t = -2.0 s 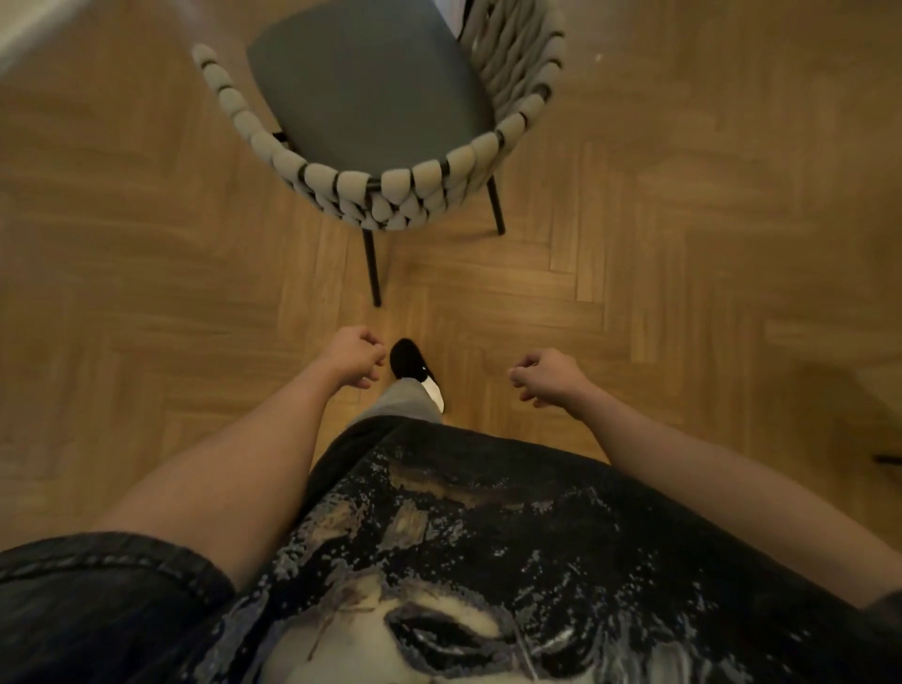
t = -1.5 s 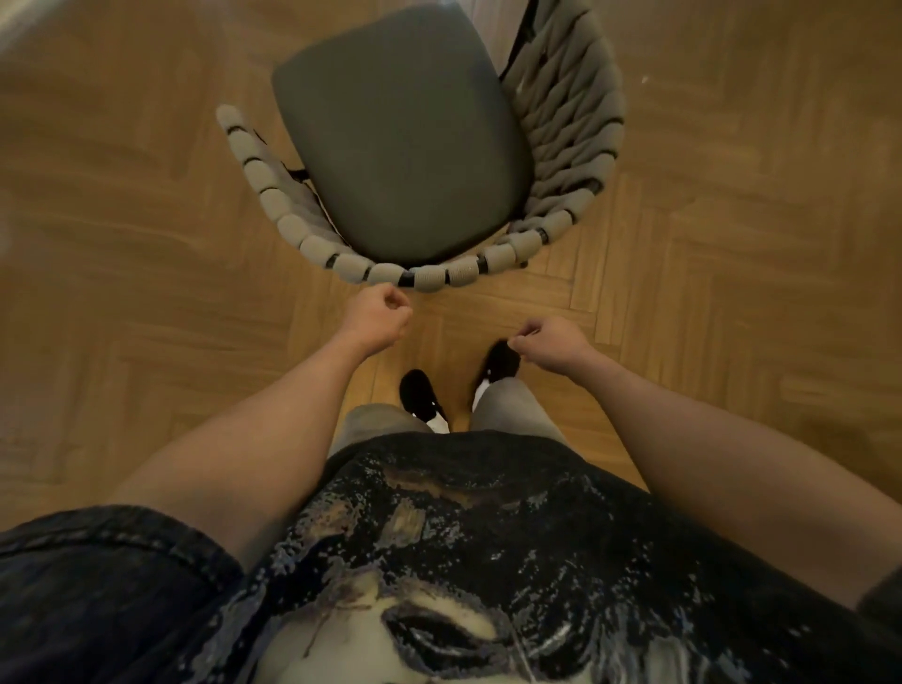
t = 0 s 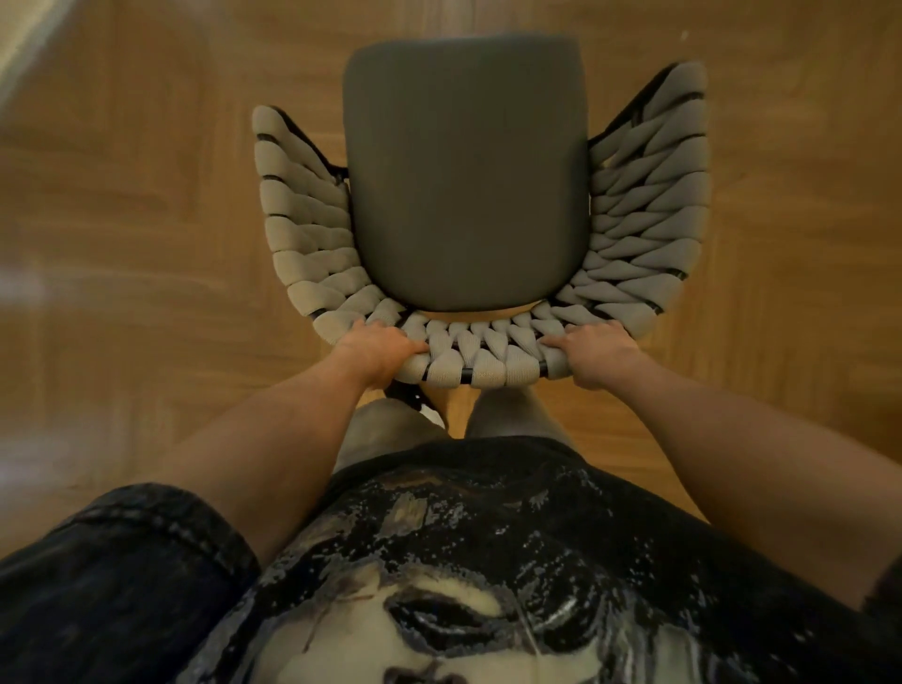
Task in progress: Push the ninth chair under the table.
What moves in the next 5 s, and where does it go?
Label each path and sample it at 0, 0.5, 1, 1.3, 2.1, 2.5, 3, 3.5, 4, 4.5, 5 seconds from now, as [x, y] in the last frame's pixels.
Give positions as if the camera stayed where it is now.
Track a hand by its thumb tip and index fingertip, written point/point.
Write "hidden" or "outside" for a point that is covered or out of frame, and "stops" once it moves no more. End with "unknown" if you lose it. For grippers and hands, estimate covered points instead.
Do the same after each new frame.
woven chair with grey seat: [469, 190] [571, 218] [636, 287] [652, 340] [613, 443] [611, 449] [614, 453] [642, 520] [698, 619] outside outside
left hand: [385, 372]/[427, 344] [401, 316]/[448, 317] [444, 270]/[483, 299] [494, 247]/[515, 290] [590, 256]/[566, 307] [617, 261]/[639, 309] [615, 298]/[647, 284] [665, 384]/[689, 379] [739, 519]/[763, 518] [819, 661]/[848, 655] outside
right hand: [578, 360]/[541, 332] [558, 418]/[546, 375] [523, 441]/[530, 402] [485, 440]/[516, 402] [440, 391]/[481, 387] [451, 365]/[486, 385] [453, 423]/[439, 425] [494, 495]/[478, 498] [569, 611]/[549, 604] outside outside

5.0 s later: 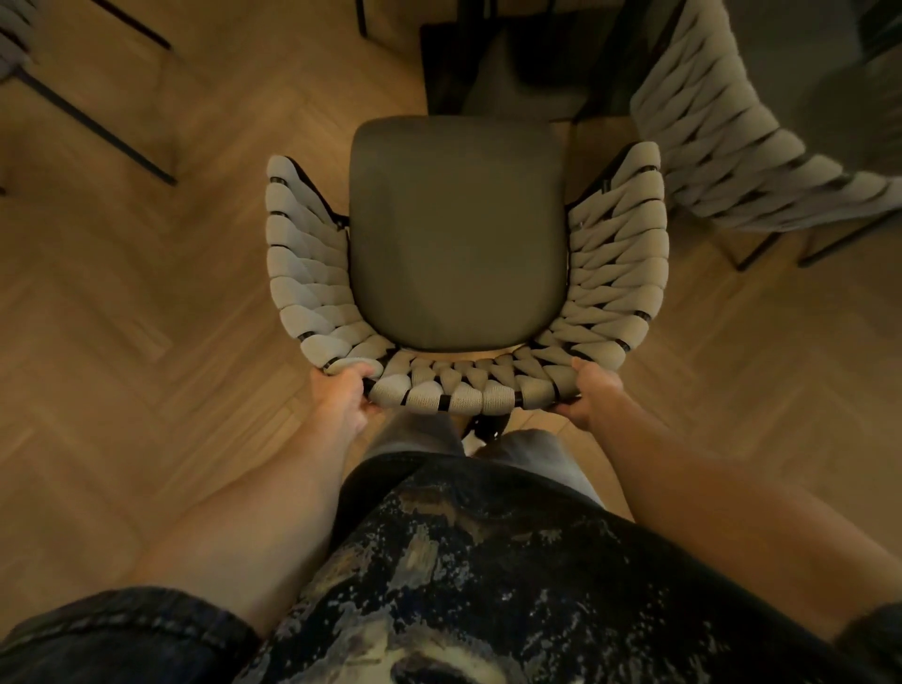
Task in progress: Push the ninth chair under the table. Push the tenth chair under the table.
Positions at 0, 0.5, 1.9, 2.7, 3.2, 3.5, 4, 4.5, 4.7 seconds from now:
woven chair with grey seat: [459, 245] [468, 177] [464, 134] [465, 115] stops
left hand: [375, 371]/[346, 355] [400, 268]/[364, 263] [401, 210]/[370, 208] [390, 245]/[386, 243] [307, 302]/[306, 303] [218, 318]/[217, 320] [93, 281]/[99, 285] outside outside
right hand: [564, 362]/[576, 366] [579, 261]/[590, 274] [582, 203]/[591, 208] [560, 219]/[560, 233] [491, 247]/[504, 255] [344, 246]/[361, 259] [178, 193]/[214, 204] [85, 65]/[116, 78] [36, 18]/[67, 30]

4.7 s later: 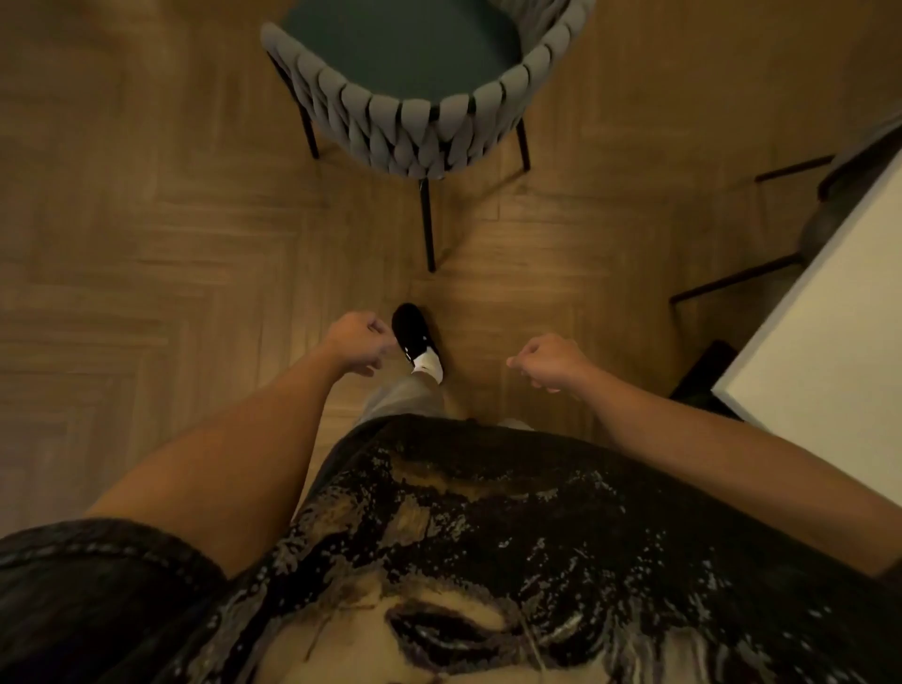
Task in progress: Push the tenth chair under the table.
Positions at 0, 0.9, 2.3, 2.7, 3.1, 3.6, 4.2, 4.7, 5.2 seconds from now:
woven chair with teal seat: [411, 56] [411, 56] [402, 70] [424, 51] [453, 41] [497, 39] [540, 83] [544, 108] [523, 116]
left hand: [389, 341]/[388, 342] [431, 72]/[433, 77] [436, 120]/[449, 102] [369, 95]/[400, 87] [341, 55]/[381, 61] outside/[366, 9] outside outside outside
right hand: [504, 358]/[513, 371] [497, 67]/[496, 82] [562, 39]/[515, 52] [515, 75]/[483, 74] [483, 82]/[466, 76] [438, 79]/[439, 64] [406, 67]/[427, 61] [385, 23]/[413, 33] outside

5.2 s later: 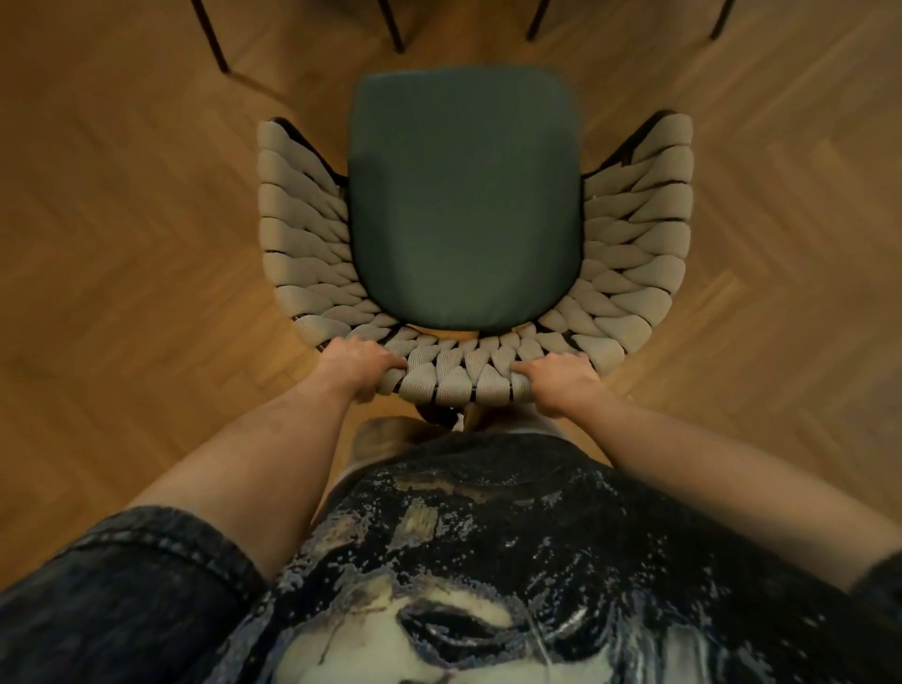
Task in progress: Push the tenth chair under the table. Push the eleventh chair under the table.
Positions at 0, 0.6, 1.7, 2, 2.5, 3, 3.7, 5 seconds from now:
woven chair with teal seat: [467, 212] [475, 219] [478, 105] [469, 62] [477, 36] outside stops
left hand: [370, 383]/[410, 363] [355, 359]/[317, 346] [388, 211]/[358, 210] [380, 154]/[351, 157] [387, 114]/[359, 120] [386, 123]/[376, 134] [374, 187]/[370, 186] outside
right hand: [543, 386]/[511, 363] [572, 380]/[591, 383] [581, 213]/[588, 226] [576, 150]/[584, 167] [584, 112]/[587, 130] [598, 119]/[595, 135] [507, 153]/[509, 160] [84, 44]/[94, 46]

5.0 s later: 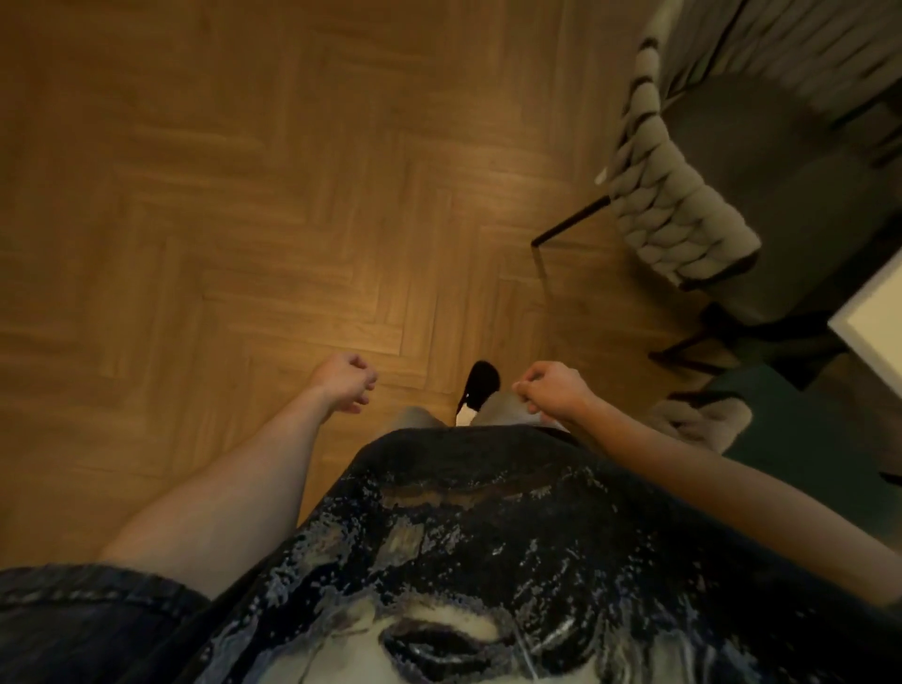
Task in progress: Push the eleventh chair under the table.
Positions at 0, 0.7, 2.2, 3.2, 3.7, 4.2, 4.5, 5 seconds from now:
woven chair with grey seat: [782, 183] [782, 183] [782, 183] [751, 161] [746, 174] [750, 168] [777, 158] [817, 188]
left hand: [374, 369]/[373, 374] [411, 119]/[408, 123] outside outside outside outside outside outside
right hand: [515, 382]/[518, 386] [531, 160]/[532, 163] outside [684, 20]/[655, 25] [667, 66]/[638, 77] [673, 49]/[668, 68] [714, 39]/[693, 76] [754, 68]/[723, 106]

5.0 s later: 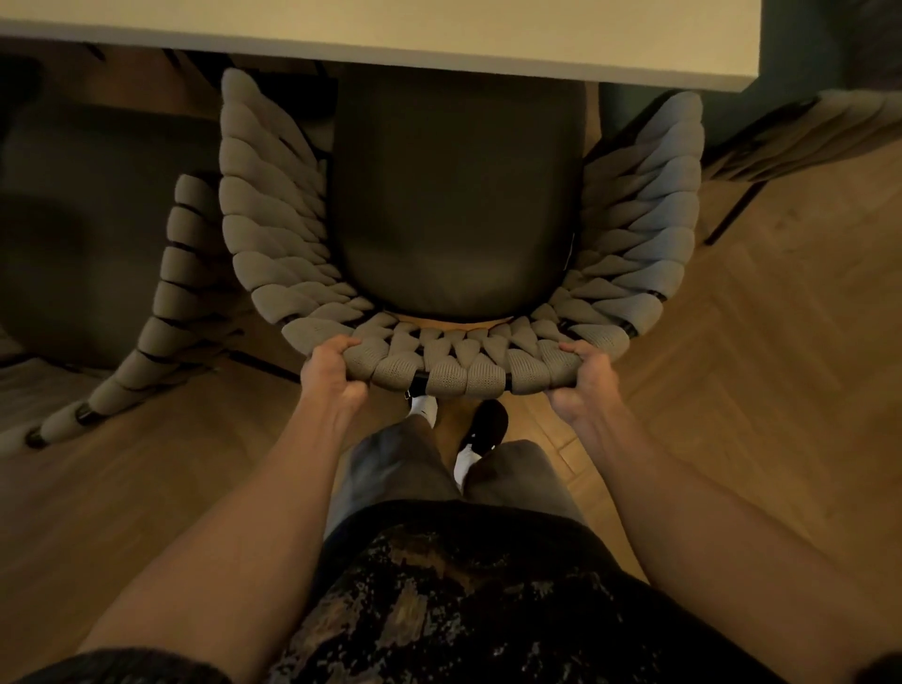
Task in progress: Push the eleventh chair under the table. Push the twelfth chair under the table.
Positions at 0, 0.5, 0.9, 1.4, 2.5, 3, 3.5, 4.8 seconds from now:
woven chair with grey seat: [455, 205] [466, 180] stops
left hand: [366, 344]/[353, 336] [382, 303]/[369, 297] [383, 305]/[371, 299] [380, 303]/[371, 303] [334, 413]/[335, 412] [197, 563]/[205, 559] outside/[65, 677] outside
right hand: [548, 347]/[563, 342] [549, 308]/[558, 306] [551, 311]/[557, 308] [550, 310]/[558, 310] [520, 392]/[516, 391] [352, 467]/[356, 467] [171, 553]/[186, 550] outside

